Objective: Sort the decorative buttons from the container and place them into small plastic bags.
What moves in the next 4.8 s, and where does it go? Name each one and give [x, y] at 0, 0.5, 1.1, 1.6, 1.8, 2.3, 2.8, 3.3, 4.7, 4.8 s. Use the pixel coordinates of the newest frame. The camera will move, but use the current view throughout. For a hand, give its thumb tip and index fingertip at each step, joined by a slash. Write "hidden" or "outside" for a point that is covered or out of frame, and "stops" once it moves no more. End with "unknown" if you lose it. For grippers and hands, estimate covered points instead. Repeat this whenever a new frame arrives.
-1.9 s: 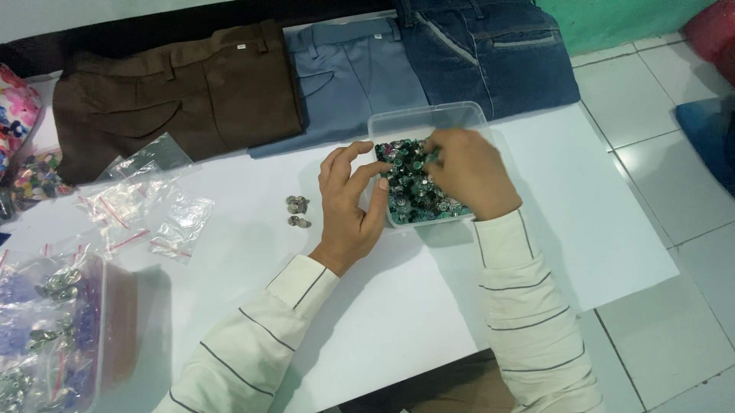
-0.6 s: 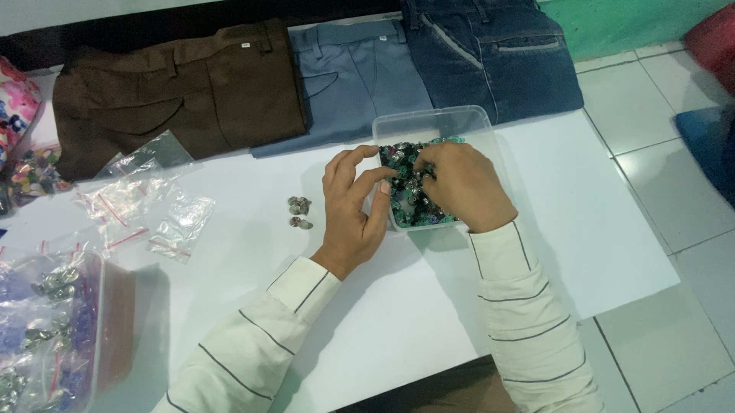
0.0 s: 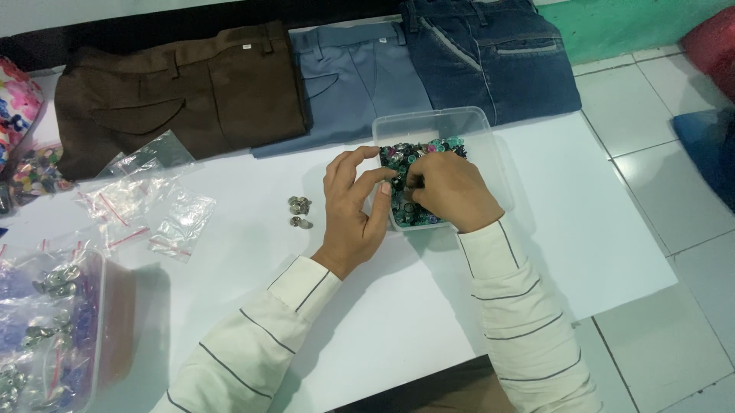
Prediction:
shiny greenish metal button: hidden hidden hidden hidden hidden [421, 163] [400, 181] stops
right hand: [414, 192]/[414, 187] [417, 197]/[416, 189] [417, 191]/[417, 191] [420, 191]/[424, 199] [415, 181]/[420, 190] [427, 169]/[422, 172] [404, 182]/[401, 186] [431, 181]/[438, 180] [426, 198]/[418, 179] [423, 199]/[416, 178]

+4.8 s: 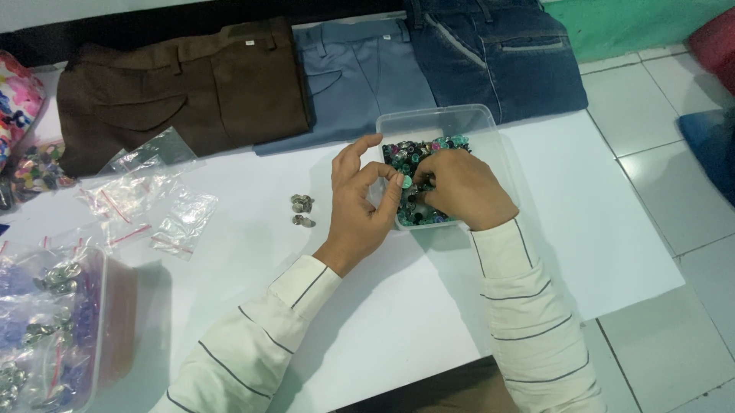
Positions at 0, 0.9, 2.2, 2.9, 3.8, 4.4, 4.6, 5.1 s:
shiny greenish metal button: [407, 181] [405, 182] [405, 182] [404, 182] [400, 179] [401, 178] [399, 179] [389, 183]
left hand: [397, 174]/[395, 185] [395, 176]/[394, 186] [396, 176]/[394, 186] [396, 177]/[394, 187] [389, 174]/[389, 185] [390, 175]/[394, 184] [387, 174]/[393, 181] [380, 180]/[384, 188]
right hand: [426, 197]/[419, 176] [422, 188]/[417, 186] [424, 188]/[419, 194] [420, 182]/[423, 192] [415, 175]/[413, 171] [412, 173]/[401, 169] [407, 175]/[398, 168] [402, 166]/[392, 155]

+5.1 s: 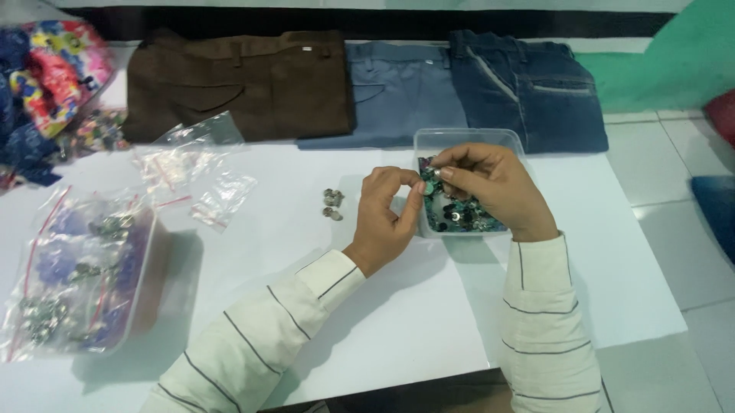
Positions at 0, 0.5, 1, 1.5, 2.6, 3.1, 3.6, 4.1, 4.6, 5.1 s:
small clear zip bag with red strip: [223, 200] [223, 200] [223, 200] [223, 200] hidden [237, 190] [333, 261] [323, 177] [317, 153] [307, 159]
shiny greenish metal button: [426, 187] [340, 219] [329, 218] [329, 217] hidden hidden hidden hidden hidden hidden
silver metal button: [438, 172] [348, 223] [336, 221] [340, 226] hidden hidden hidden hidden hidden hidden
left hand: [419, 183]/[422, 191] [334, 215]/[338, 220] [329, 226]/[326, 231] [317, 229]/[318, 215] [248, 230]/[238, 216] [265, 212]/[265, 205] [335, 263]/[330, 249] [306, 193]/[313, 172] [303, 164]/[311, 165] [310, 177]/[313, 176]
right hand: [441, 173]/[432, 163] [349, 230]/[339, 224] [341, 224]/[337, 222] [343, 232]/[342, 217] [352, 233]/[351, 221] [365, 243]/[362, 234] [358, 245]/[343, 244] [337, 167]/[329, 162] [311, 185]/[307, 169] [307, 182]/[309, 172]

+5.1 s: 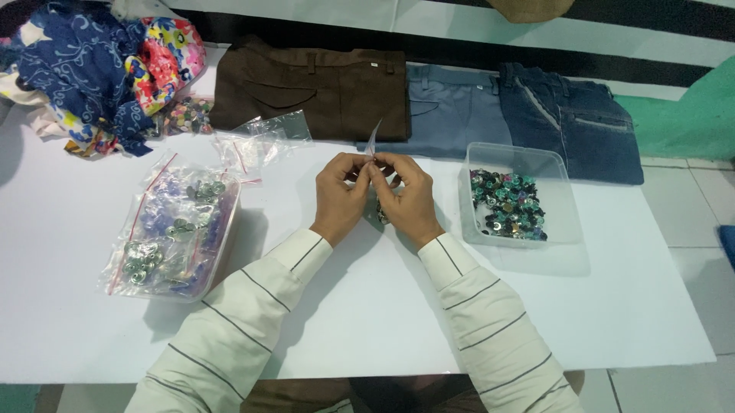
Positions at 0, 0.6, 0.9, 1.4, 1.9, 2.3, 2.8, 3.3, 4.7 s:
small clear zip bag with red strip: [373, 146] [374, 152] [361, 153] [374, 174] [376, 176] [376, 178] [359, 174] stops
left hand: [370, 164]/[373, 163] [377, 171]/[376, 176] [378, 179]/[375, 180] [374, 177]/[366, 189] [383, 200]/[385, 156] [386, 195]/[385, 155] [369, 182]/[362, 152] stops
right hand: [371, 165]/[372, 157] [391, 167]/[382, 164] [384, 169]/[377, 165] [378, 175]/[370, 168] [387, 171]/[383, 165] [389, 168]/[388, 161] [400, 189]/[377, 172] [394, 197]/[380, 188] [396, 200]/[377, 183]

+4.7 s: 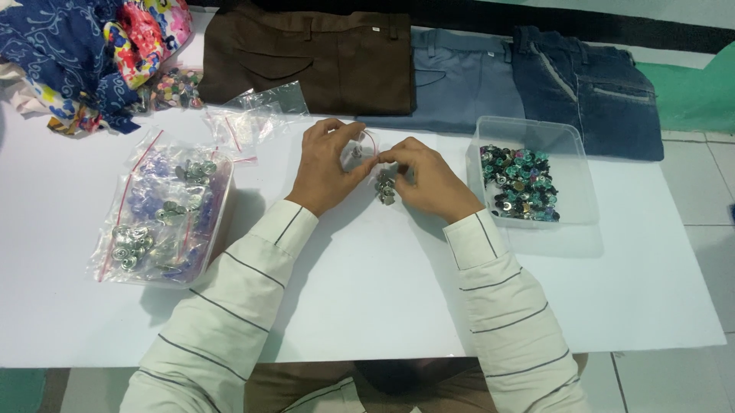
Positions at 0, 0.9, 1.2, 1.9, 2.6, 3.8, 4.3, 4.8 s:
left hand: [372, 160]/[364, 128] [373, 161]/[364, 130] [385, 169]/[377, 134] [375, 161]/[365, 129] [372, 173]/[363, 136] [369, 173]/[358, 141] [365, 163]/[355, 134] [371, 162]/[360, 134]
right hand: [398, 178]/[377, 161] [397, 166]/[389, 160] [393, 150]/[384, 144] [399, 182]/[384, 165] [386, 187]/[379, 178] [378, 191]/[371, 185] [376, 200]/[371, 192] [389, 165]/[382, 156]

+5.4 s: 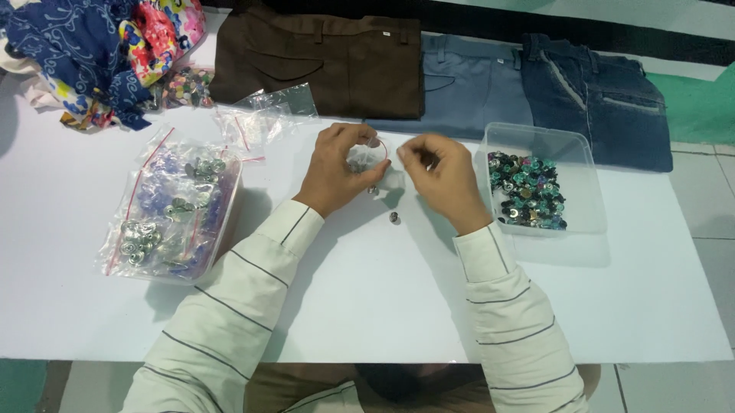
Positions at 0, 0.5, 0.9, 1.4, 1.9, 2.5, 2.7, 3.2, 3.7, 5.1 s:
small clear zip bag with red strip: [367, 157] [359, 151] [357, 148] [374, 164] [375, 164] [371, 159] [374, 163] [375, 199] [361, 264] [141, 156]
silver metal button: [394, 217] [387, 201] hidden hidden hidden hidden hidden hidden hidden hidden
left hand: [388, 164]/[374, 138] [381, 157]/[364, 133] [378, 153]/[362, 130] [401, 170]/[388, 145] [401, 170]/[388, 145] [392, 159]/[375, 141] [384, 155]/[378, 150] [375, 216]/[371, 186] [354, 290]/[356, 255] [150, 145]/[125, 109]
right hand: [404, 150]/[400, 152] [386, 200]/[382, 191] [383, 186]/[374, 180] [389, 152]/[386, 147] [392, 156]/[388, 144] [382, 184]/[374, 155] [381, 176]/[374, 161] [388, 199]/[383, 188] [378, 251]/[378, 247] [257, 146]/[266, 126]

